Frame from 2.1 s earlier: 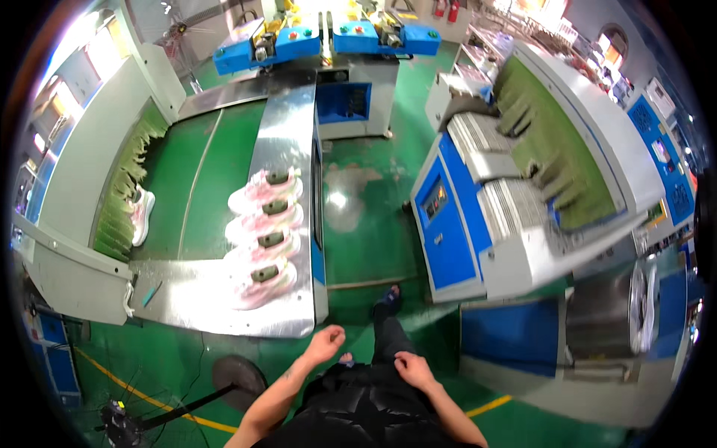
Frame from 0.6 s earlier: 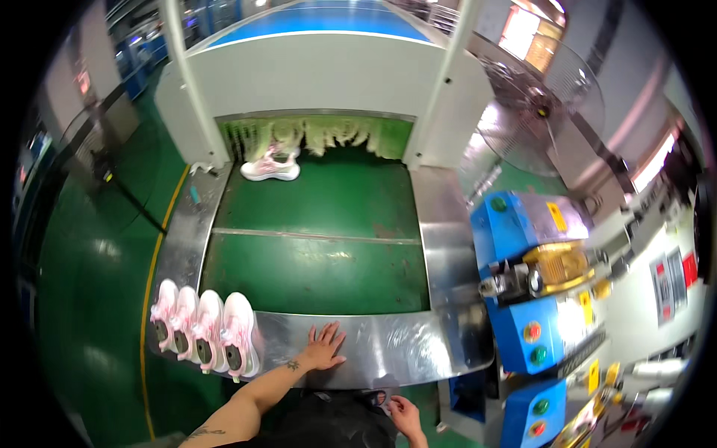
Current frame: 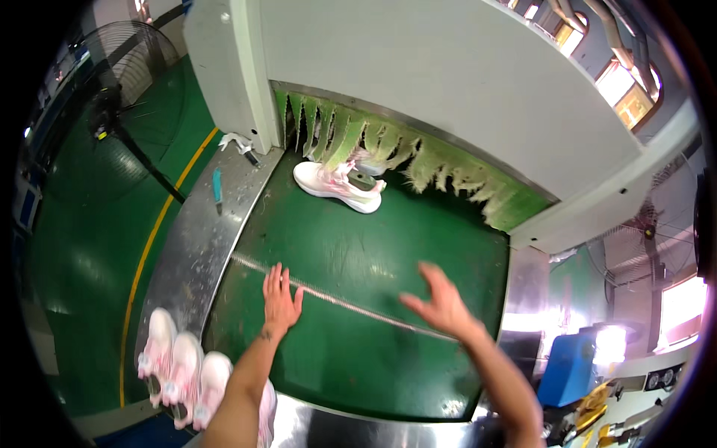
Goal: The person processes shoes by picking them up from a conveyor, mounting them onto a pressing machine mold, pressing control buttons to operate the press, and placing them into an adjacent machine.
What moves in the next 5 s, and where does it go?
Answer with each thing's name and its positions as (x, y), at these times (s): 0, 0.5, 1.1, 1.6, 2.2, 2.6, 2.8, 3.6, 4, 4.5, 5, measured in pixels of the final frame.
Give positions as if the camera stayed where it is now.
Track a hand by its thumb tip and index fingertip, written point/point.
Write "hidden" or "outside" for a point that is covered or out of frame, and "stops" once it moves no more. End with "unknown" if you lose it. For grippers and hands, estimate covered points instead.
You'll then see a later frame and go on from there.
pink and white sneaker: (338, 186) (354, 278) outside hidden hidden outside outside hidden hidden hidden hidden
pink and white sneaker: hidden hidden hidden hidden outside outside outside outside outside outside (369, 447)
left hand: (300, 284)/(286, 264) (291, 283)/(283, 265) outside unknown
right hand: (404, 299)/(421, 264) (377, 295)/(358, 287) outside unknown

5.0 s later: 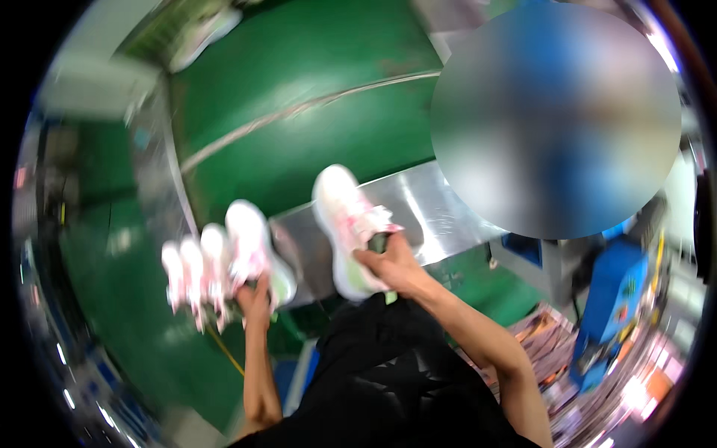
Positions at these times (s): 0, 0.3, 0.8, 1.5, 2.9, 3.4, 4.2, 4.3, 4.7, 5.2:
pink and white sneaker: (353, 232) (538, 309) outside outside hidden hidden hidden hidden hidden hidden
pink and white sneaker: (255, 253) (370, 212) outside hidden hidden hidden hidden hidden hidden hidden
pink and white sneaker: (205, 36) (205, 36) (205, 36) (205, 36) (377, 206) (560, 321) (611, 380) (607, 391) (591, 423) outside
left hand: (264, 273)/(251, 261) (337, 224)/(329, 180) outside/(407, 447) (414, 445)/(431, 440) (227, 156)/(218, 153) (533, 345)/(553, 253) (541, 354)/(539, 344) (523, 372)/(518, 367) (528, 385)/(518, 386) (500, 403)/(503, 400)
right hand: (358, 256)/(366, 228) (461, 316)/(485, 270) outside outside (396, 211)/(389, 193) (514, 360)/(549, 311) (583, 403)/(594, 376) (578, 414)/(590, 389) (562, 447)/(581, 425) outside/(587, 446)

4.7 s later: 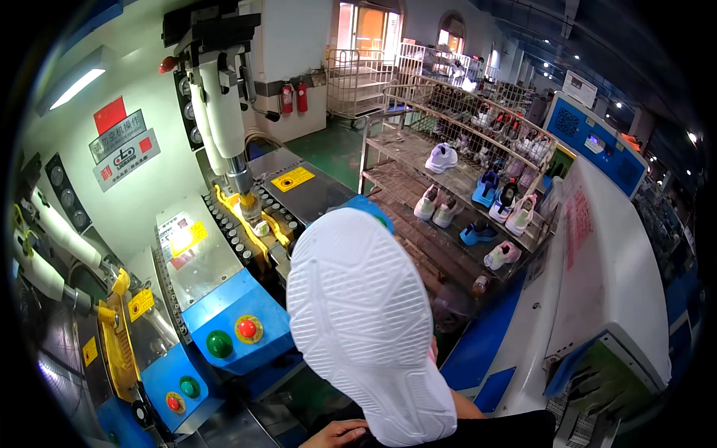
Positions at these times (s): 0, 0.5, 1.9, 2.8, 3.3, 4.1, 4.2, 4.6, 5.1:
pink and white sneaker: (255, 222) (255, 222) (255, 222) (254, 233) (290, 440) outside outside outside outside
pink and white sneaker: (370, 325) (442, 293) (395, 267) (374, 248) (262, 239) (250, 240) (250, 240) (250, 240) hidden
left hand: (364, 431)/(375, 426) (395, 446)/(401, 424) (339, 409)/(336, 394) (258, 234)/(253, 236) outside outside outside outside outside
right hand: (430, 338)/(385, 325) (450, 290)/(410, 293) (423, 294)/(393, 290) (401, 263)/(393, 262) (259, 238)/(265, 224) (221, 367)/(201, 339) (224, 378)/(208, 359) outside outside

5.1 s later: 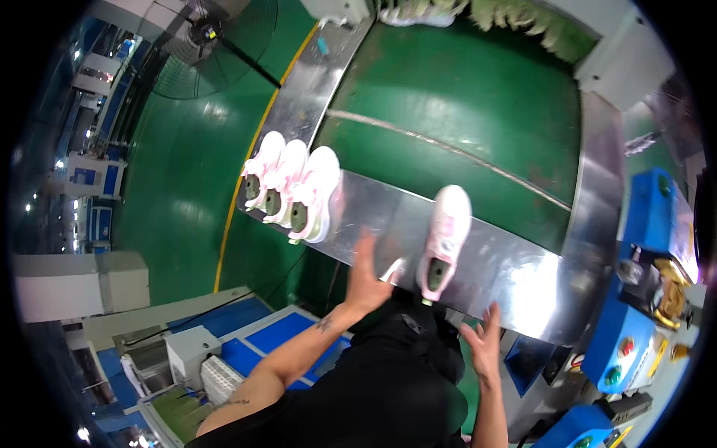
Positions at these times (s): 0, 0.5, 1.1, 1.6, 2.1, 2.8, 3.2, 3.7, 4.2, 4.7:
pink and white sneaker: (445, 241) (443, 228) outside (221, 395) hidden hidden hidden hidden hidden hidden
pink and white sneaker: (315, 194) (322, 184) (384, 418) (276, 447) hidden hidden hidden hidden hidden hidden
pink and white sneaker: (417, 16) (417, 16) (417, 16) (417, 16) (417, 16) (419, 8) (443, 82) (526, 207) (550, 375) (588, 325)
left hand: (397, 268)/(370, 230) (312, 196)/(307, 179) (371, 402)/(417, 401) (273, 438)/outside (457, 287)/(478, 277) (376, 109)/(366, 99) (362, 106)/(352, 93) (517, 194)/(519, 186) (555, 330)/(556, 351) (584, 346)/(599, 308)
right hand: (464, 328)/(494, 303) (439, 242)/(447, 240) (279, 437)/(299, 444) (215, 396)/(205, 397) (396, 366)/(410, 358) outside (462, 105)/(467, 105) (505, 269)/(508, 290) (599, 393)/(597, 380) (539, 375)/(562, 351)

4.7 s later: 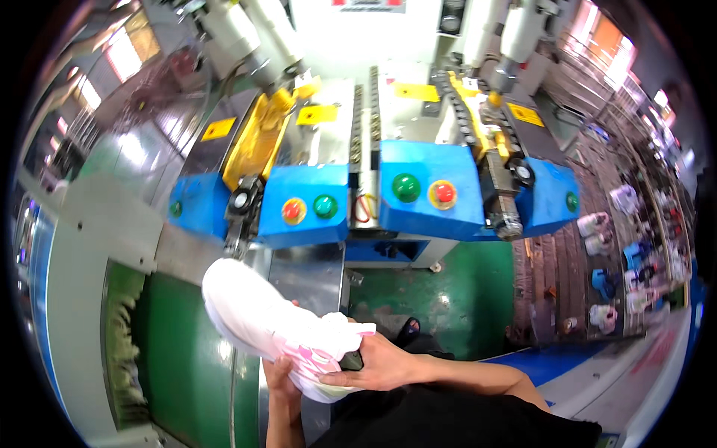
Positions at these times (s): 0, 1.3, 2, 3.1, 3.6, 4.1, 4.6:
pink and white sneaker: (493, 137) (493, 137) (493, 137) (478, 126) (376, 290) (304, 335) (294, 325)
pink and white sneaker: (286, 330) (495, 247) (601, 264) (592, 215) (476, 142) (469, 138) (471, 133)
left hand: (286, 358)/(278, 307) (363, 371)/(372, 347) (394, 363)/(396, 345) (471, 131)/(460, 125) (368, 336)/(344, 321) (301, 346)/(282, 346) (302, 337)/(289, 340)
right hand: (328, 383)/(317, 344) (503, 299)/(488, 284) (582, 300)/(560, 267) (582, 223)/(567, 220) (474, 130)/(471, 128) (467, 121)/(477, 117) (485, 187)/(493, 182)

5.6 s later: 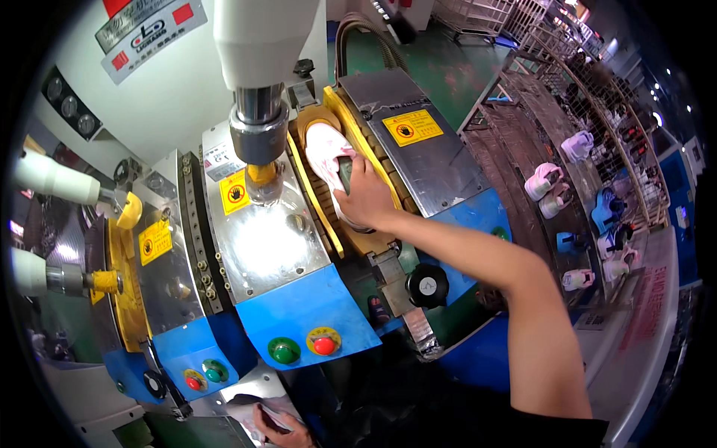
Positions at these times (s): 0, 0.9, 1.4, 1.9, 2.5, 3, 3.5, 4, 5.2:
pink and white sneaker: (260, 412) (261, 421) (271, 417) (265, 426) outside outside outside outside outside
left hand: (278, 415)/(255, 412) (287, 428)/(274, 421) outside (290, 432)/(271, 427) outside outside outside outside outside
right hand: (338, 188)/(359, 154) (243, 359)/(220, 333) outside outside outside outside outside outside outside

